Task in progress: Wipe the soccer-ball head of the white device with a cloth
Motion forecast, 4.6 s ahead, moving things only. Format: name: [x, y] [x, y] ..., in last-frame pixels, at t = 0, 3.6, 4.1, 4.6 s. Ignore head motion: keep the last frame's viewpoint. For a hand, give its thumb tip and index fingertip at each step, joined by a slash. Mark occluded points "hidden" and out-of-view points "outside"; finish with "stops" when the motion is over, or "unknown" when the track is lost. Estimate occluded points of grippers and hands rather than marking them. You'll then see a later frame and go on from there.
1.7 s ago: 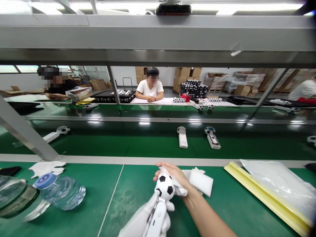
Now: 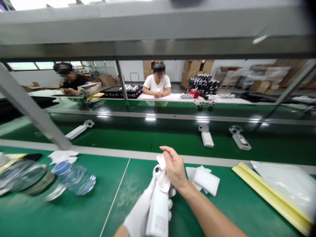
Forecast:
white device with soccer-ball head: [159, 201] [187, 136] stops
white device with soccer-ball head: [206, 136] hidden [160, 190] [154, 182]
white wiping cloth: [163, 172] hidden hidden [176, 218]
right hand: [166, 153]/[160, 148] [160, 169]/[152, 168] unknown

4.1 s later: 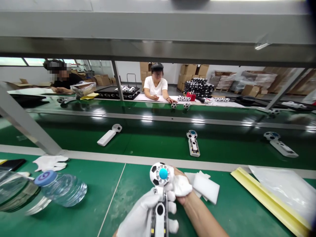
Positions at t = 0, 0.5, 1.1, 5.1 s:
white device with soccer-ball head: [160, 201] [154, 191] [151, 193] [198, 145]
white device with soccer-ball head: [109, 135] [109, 135] [109, 135] [171, 224]
white wiping cloth: hidden [178, 232] hidden [180, 197]
left hand: [162, 192]/[170, 191] [148, 177]/[154, 171] [134, 176]/[150, 168] [171, 209]/[172, 212]

